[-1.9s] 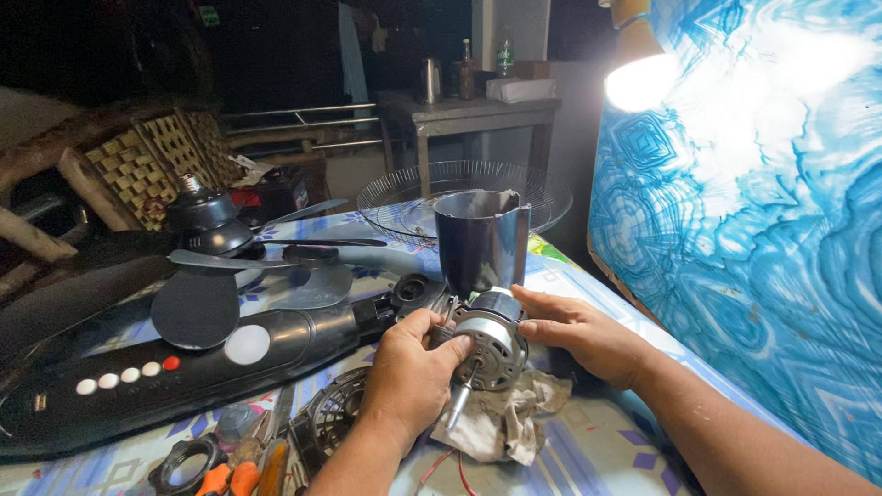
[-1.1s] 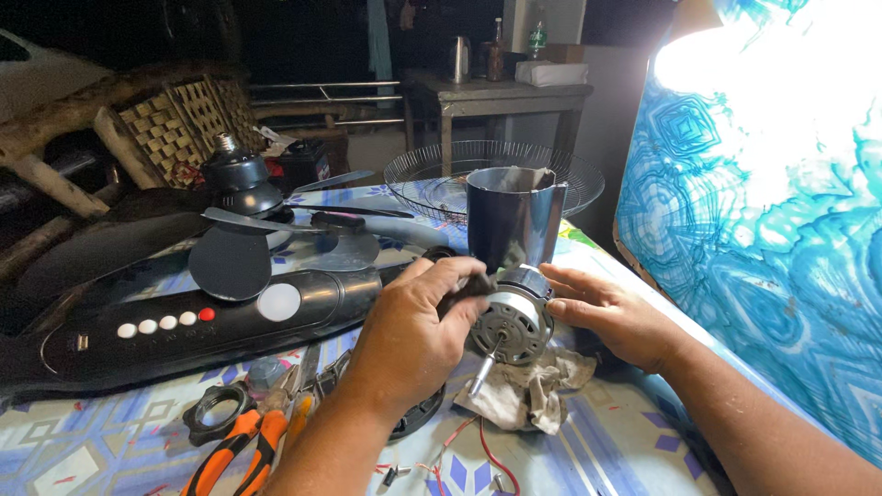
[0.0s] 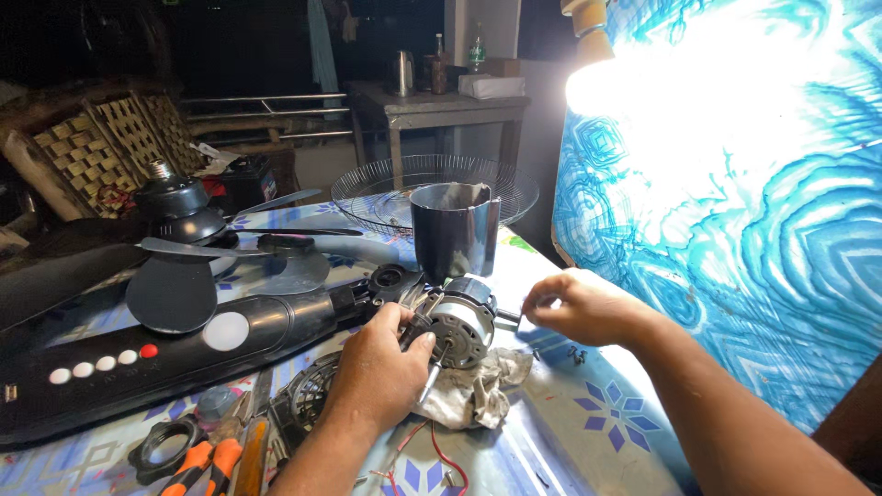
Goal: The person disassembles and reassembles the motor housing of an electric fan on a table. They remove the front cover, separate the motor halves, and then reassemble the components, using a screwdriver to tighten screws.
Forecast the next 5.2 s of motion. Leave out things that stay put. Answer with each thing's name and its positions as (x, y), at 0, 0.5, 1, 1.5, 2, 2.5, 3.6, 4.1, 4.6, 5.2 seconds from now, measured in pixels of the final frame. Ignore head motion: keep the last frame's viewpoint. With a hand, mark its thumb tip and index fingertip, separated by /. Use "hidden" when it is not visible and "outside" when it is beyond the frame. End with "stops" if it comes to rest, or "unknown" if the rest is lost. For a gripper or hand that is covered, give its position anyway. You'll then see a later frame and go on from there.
stubby black-handled screwdriver: (415, 325) (417, 322) (411, 317) (419, 304) (424, 307) (411, 311) (404, 308) (405, 302) (410, 298) (409, 294)
silver fan motor with shaft: (460, 325) (460, 325) (460, 325) (460, 325) (460, 325) (460, 325) (452, 326) (450, 325) (436, 329) (436, 329)
left hand: (430, 334)/(416, 322) (426, 331)/(417, 321) (433, 322)/(413, 334) (442, 315)/(441, 320) (452, 318)/(452, 318) (429, 317)/(427, 317) (423, 311)/(421, 312) (425, 311)/(424, 315) (441, 302)/(440, 319) (422, 320)/(432, 309)
right hand: (531, 318)/(526, 315) (539, 356)/(539, 349) (519, 297)/(513, 298) (461, 316)/(452, 254) (467, 323)/(456, 245) (501, 317)/(493, 302) (487, 325)/(485, 311) (482, 325)/(476, 309) (448, 329)/(449, 296) (467, 297)/(469, 284)

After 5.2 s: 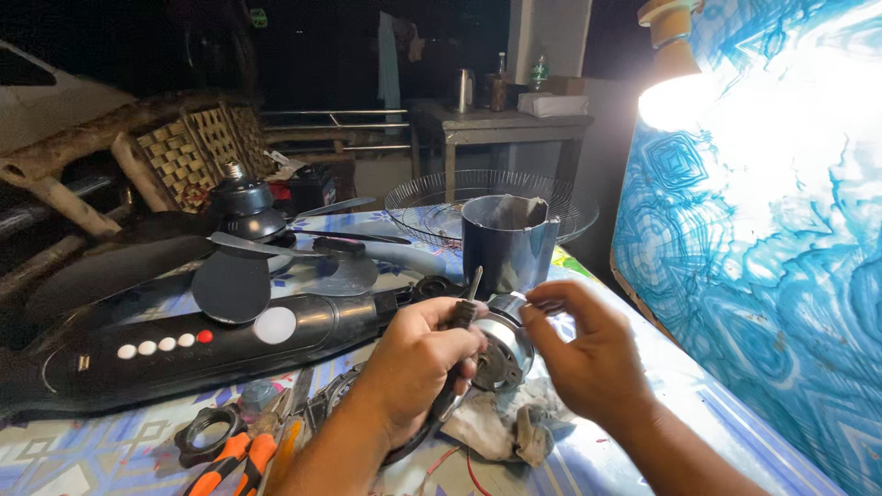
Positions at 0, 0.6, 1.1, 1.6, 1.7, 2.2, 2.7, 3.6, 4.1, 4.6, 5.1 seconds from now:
stubby black-handled screwdriver: (466, 309) (445, 343) (461, 366) (463, 362) (464, 359) (462, 364) (457, 351) (492, 350) (507, 355) (504, 352) (503, 344)
left hand: (478, 336)/(488, 326) (430, 359)/(436, 339) (437, 375)/(447, 358) (454, 377)/(455, 357) (455, 373)/(456, 354) (453, 377)/(452, 361) (450, 362)/(450, 350) (484, 366)/(487, 341) (497, 370)/(496, 356) (500, 358)/(500, 348) (494, 353)/(494, 343)
right hand: (526, 317)/(529, 304) (569, 371)/(570, 371) (571, 382)/(568, 376) (565, 349)/(563, 324) (557, 352)/(551, 294) (538, 352)/(535, 294) (608, 342)/(601, 338) (552, 345)/(542, 320) (542, 348)/(534, 331) stops

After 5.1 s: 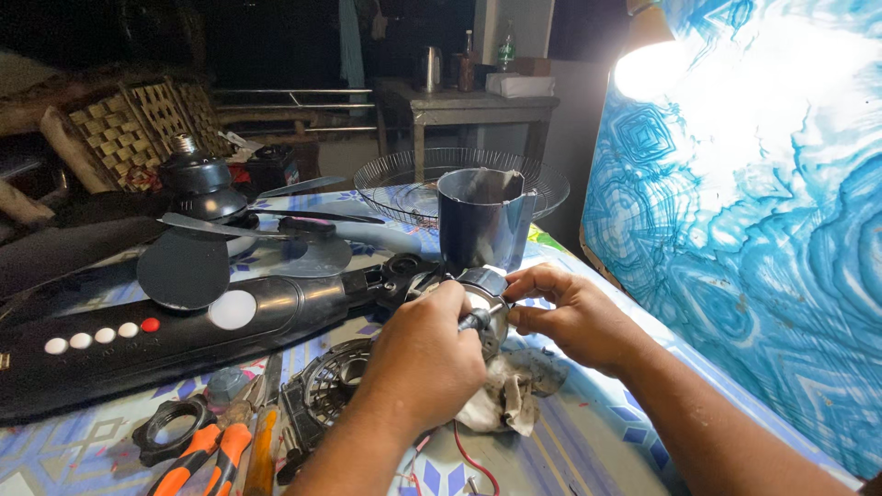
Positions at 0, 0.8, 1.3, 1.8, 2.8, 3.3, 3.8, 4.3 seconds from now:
stubby black-handled screwdriver: (477, 318) (420, 305) (458, 310) (479, 318) (478, 320) (479, 323) (464, 331) (457, 330)
small metal screw: hidden hidden (532, 288) (516, 305) (514, 307) (510, 310) (490, 318) (482, 316)
left hand: (468, 327)/(467, 318) (411, 317)/(418, 294) (457, 322)/(456, 300) (474, 338)/(482, 300) (473, 340)/(479, 306) (477, 334)/(476, 319) (458, 340)/(457, 321) (465, 345)/(457, 307)
right hand: (509, 319)/(505, 303) (554, 353)/(545, 348) (540, 293)/(524, 288) (528, 308)/(512, 299) (528, 309)/(511, 301) (522, 310)/(511, 304) (500, 323)/(492, 315) (493, 323)/(483, 314)

